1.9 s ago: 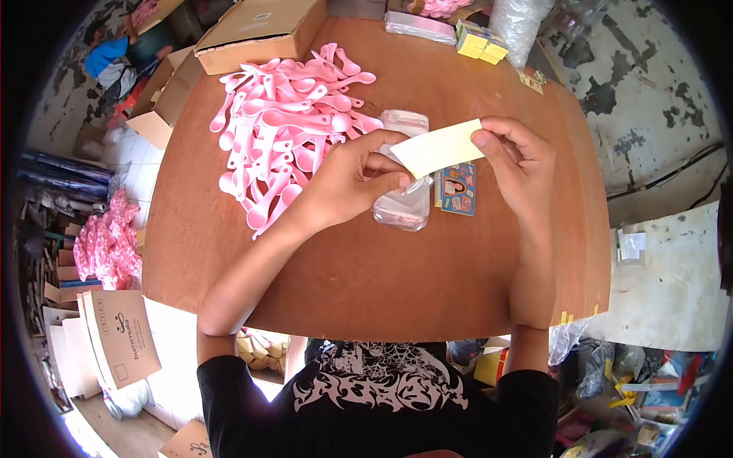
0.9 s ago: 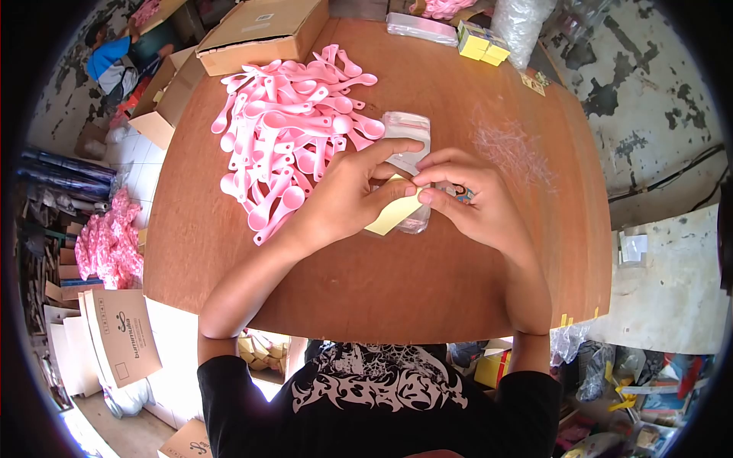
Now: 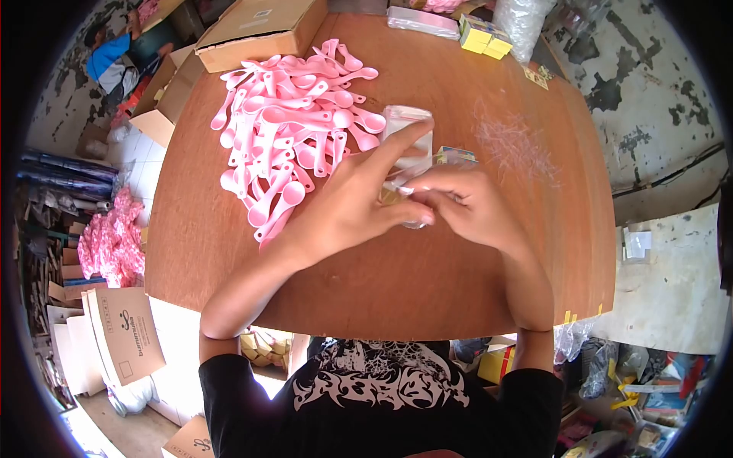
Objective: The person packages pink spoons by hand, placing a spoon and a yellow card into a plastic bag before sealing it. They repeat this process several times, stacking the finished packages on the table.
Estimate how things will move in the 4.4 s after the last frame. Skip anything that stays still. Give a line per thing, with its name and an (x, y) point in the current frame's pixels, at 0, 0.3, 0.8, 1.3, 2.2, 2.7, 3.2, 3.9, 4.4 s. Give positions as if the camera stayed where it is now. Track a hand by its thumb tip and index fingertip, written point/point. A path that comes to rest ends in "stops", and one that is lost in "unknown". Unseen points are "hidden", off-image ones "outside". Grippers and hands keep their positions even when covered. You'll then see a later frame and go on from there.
clear plastic bag: (401, 189) (349, 104) (326, 96) (403, 162) (412, 194) (412, 186) (405, 164) (418, 206) (400, 178)
yellow card: (391, 198) (324, 151) (313, 143) (382, 192) (402, 210) (406, 204) (401, 189) (404, 225) (400, 192)
pink plastic spoon: hidden hidden hidden (522, 110) (445, 156) (434, 160) (399, 152) (397, 164) (395, 172)
left hand: (424, 185)/(422, 138) (350, 133)/(350, 91) (332, 118)/(326, 79) (403, 182)/(404, 149) (429, 199)/(431, 166) (429, 196)/(428, 153) (405, 150)/(399, 110) (408, 185)/(425, 165) (392, 150)/(397, 129)
right hand: (420, 192)/(408, 184) (384, 164)/(373, 156) (314, 204)/(303, 198) (515, 110)/(505, 100) (471, 126)/(437, 123) (444, 141)/(428, 129) (434, 153)/(424, 117) (447, 162)/(449, 153) (528, 133)/(525, 126)

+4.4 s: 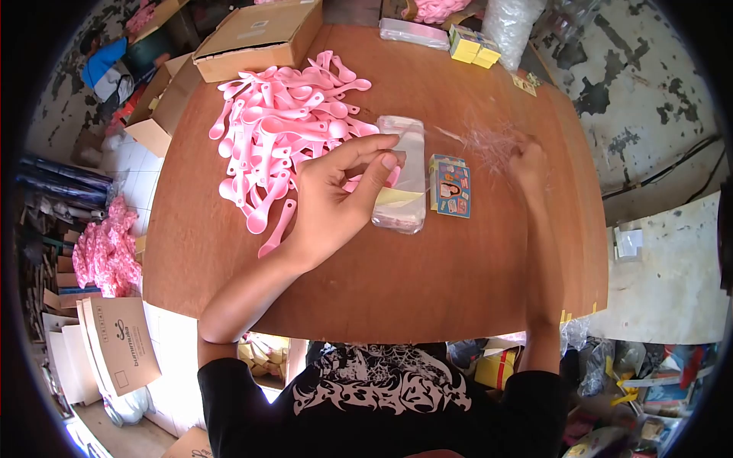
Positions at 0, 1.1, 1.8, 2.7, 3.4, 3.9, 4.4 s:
clear plastic bag: (395, 183) (411, 201) (409, 208) hidden hidden hidden hidden
yellow card: (395, 197) (410, 217) (409, 223) hidden hidden hidden hidden
clear plastic bag: hidden hidden hidden (398, 173) (403, 192) (398, 172) (397, 170)
yellow card: hidden hidden hidden hidden hidden (450, 182) (453, 167)
left hand: (388, 157)/(392, 138) (390, 157)/(407, 148) (394, 179)/(396, 169) (138, 294)/(126, 292) (391, 183)/(404, 175) (389, 161)/(394, 136) (389, 155)/(390, 126)
right hand: (516, 139)/(513, 133) (444, 163)/(436, 157) (434, 179)/(433, 167) (407, 203)/(409, 201) (423, 175)/(424, 177) (458, 212)/(459, 196) (479, 179)/(480, 174)

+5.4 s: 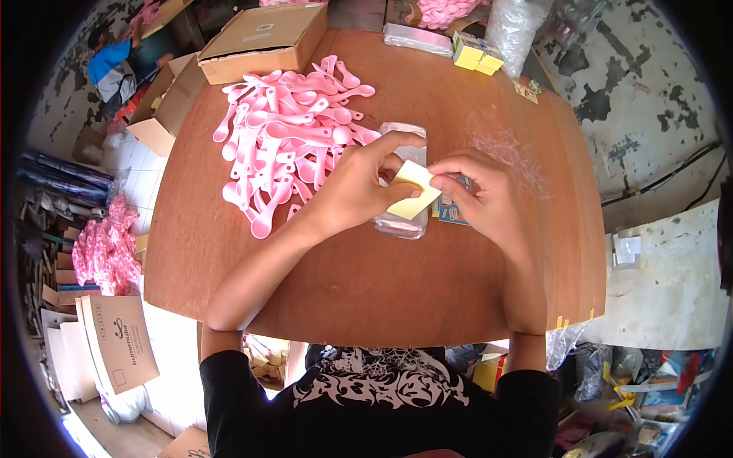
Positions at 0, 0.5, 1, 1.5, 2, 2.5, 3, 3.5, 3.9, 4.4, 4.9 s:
clear plastic bag: (403, 192) (410, 179) (415, 171) (426, 199) (410, 182) (436, 192) (420, 204) (419, 209) (393, 217) (393, 211) (396, 206)
yellow card: (412, 190) (406, 196) (405, 193) (518, 152) (464, 175) (419, 204) (404, 223) (394, 231) (355, 250) (365, 236) (372, 230)
pink plastic spoon: hidden hidden hidden hidden hidden hidden hidden hidden hidden (375, 126) (501, 115)
left hand: (415, 192)/(421, 143) (417, 181)/(421, 147) (410, 166)/(415, 150) (411, 183)/(427, 167) (385, 196)/(426, 164) (432, 203)/(435, 190) (426, 203)/(435, 185) (429, 209)/(437, 178) (393, 220)/(413, 183) (400, 213)/(418, 178) (411, 208)/(418, 169)
right hand: (437, 174)/(436, 164) (428, 190)/(423, 184) (430, 192)/(431, 181) (551, 162)/(548, 154) (501, 179)/(498, 172) (449, 191)/(445, 178) (439, 200)/(434, 193) (437, 211)/(422, 200) (380, 121)/(377, 117) (380, 123)/(378, 116) (500, 97)/(478, 87)

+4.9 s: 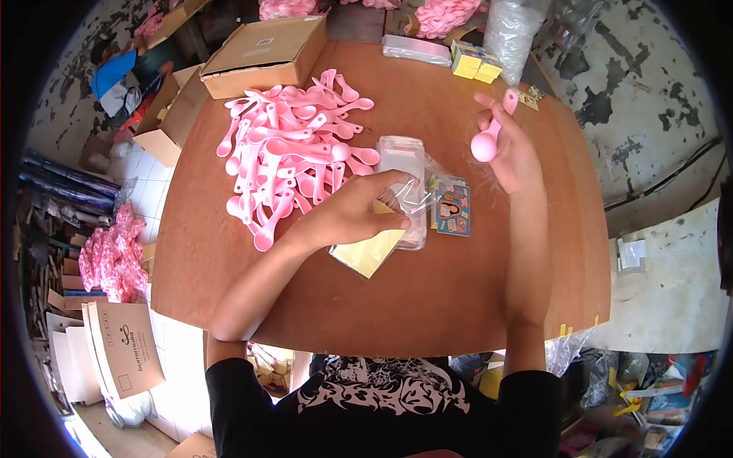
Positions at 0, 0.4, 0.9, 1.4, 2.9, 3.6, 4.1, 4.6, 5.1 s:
clear plastic bag: (392, 220) (402, 222) (408, 232) (410, 221) (414, 215) (423, 225) (425, 208) (418, 201) (406, 211)
yellow card: (369, 244) (380, 246) (392, 253) (398, 238) (398, 242) (400, 237) (401, 233) (402, 221) (403, 223)
pink plastic spoon: (495, 126) (485, 148) (442, 172) (433, 178) (420, 228) (420, 240) (418, 217) (417, 207) (426, 197)
left hand: (407, 222)/(413, 183) (415, 227)/(421, 184) (424, 219)/(428, 179) (421, 210)/(426, 178) (417, 197)/(422, 172) (411, 222)/(429, 200) (403, 194)/(409, 165) (403, 185)/(403, 158) (401, 185)/(402, 172)
right hand: (493, 108)/(471, 99) (483, 129)/(450, 125) (433, 162)/(404, 155) (435, 157)/(408, 147) (445, 171)/(451, 165) (448, 201)/(448, 191) (532, 164)/(526, 162) (435, 208)/(436, 187) (439, 190)/(432, 183)

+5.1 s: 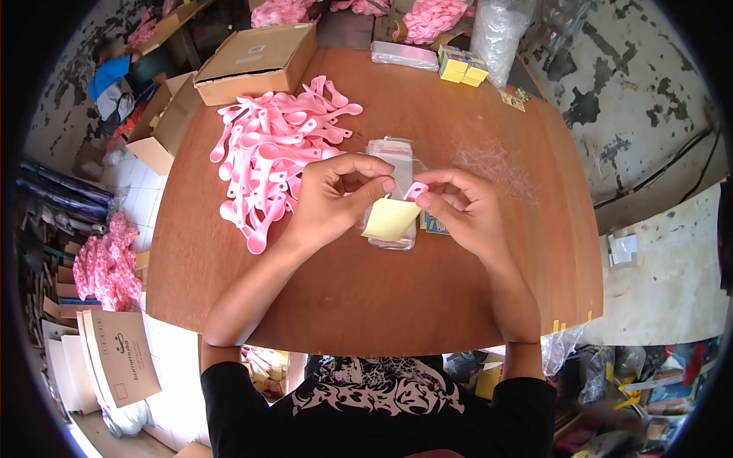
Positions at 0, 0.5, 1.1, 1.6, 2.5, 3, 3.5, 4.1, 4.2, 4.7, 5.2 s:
clear plastic bag: (394, 208) (401, 218) (402, 224) (391, 223) (140, 378) hidden hidden hidden hidden hidden hidden
yellow card: (391, 220) (399, 229) (401, 235) (389, 233) (141, 378) hidden hidden hidden hidden hidden hidden
clear plastic bag: hidden hidden hidden hidden (403, 190) (391, 189) (402, 191) (389, 137) (387, 149) (395, 164) (387, 189)
yellow card: hidden hidden hidden hidden (444, 205) (444, 205) (444, 205) (438, 201) (437, 201) (490, 132) (425, 171)
left hand: (388, 183)/(389, 171) (386, 178)/(388, 173) (371, 190)/(391, 185) (385, 198)/(385, 183) (129, 376)/(127, 363) (122, 347)/(104, 336) (400, 188)/(411, 155) (377, 140)/(380, 126) (379, 142)/(383, 125) (387, 163)/(391, 144) (404, 179)/(410, 165)
right hand: (425, 187)/(418, 181) (434, 186)/(426, 179) (441, 199)/(430, 196) (418, 216)/(420, 194) (444, 192)/(451, 153) (369, 269)/(361, 237) (468, 232)/(449, 174) (448, 223)/(446, 210) (448, 222)/(448, 212) (518, 139)/(513, 128) (460, 158)/(458, 149)

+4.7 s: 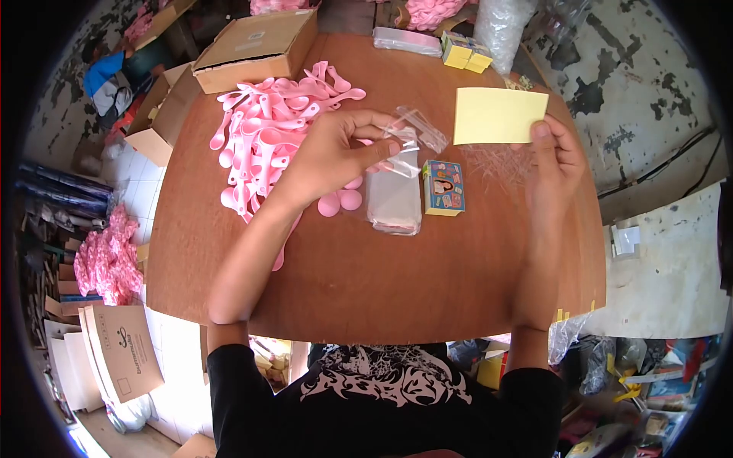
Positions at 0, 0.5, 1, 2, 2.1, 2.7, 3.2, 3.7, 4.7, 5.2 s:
clear plastic bag: (403, 147) (395, 172) (401, 182) (336, 109) (338, 110) (370, 131) (388, 157) (395, 178) (414, 162) (412, 172)
yellow card: (499, 116) (433, 154) (393, 193) (312, 158) (314, 160) (342, 184) (368, 200) (386, 204) (408, 177) (401, 198)
pink plastic spoon: hidden hidden hidden hidden hidden (472, 95) (464, 102) (424, 122) (421, 165) (411, 185)
left hand: (395, 146)/(398, 126) (412, 162)/(417, 148) (417, 162)/(424, 155) (337, 114)/(338, 86) (339, 116)/(341, 90) (379, 148)/(385, 129) (408, 167)/(410, 133) (414, 162)/(419, 134) (417, 158)/(419, 129) (402, 154)/(412, 144)
right hand: (528, 124)/(523, 113) (469, 141)/(467, 133) (427, 174)/(419, 168) (332, 166)/(339, 158) (325, 165)/(334, 150) (490, 85)/(513, 70) (474, 90)/(500, 71) (430, 111)/(450, 81) (430, 133)/(434, 120) (431, 150)/(437, 143)

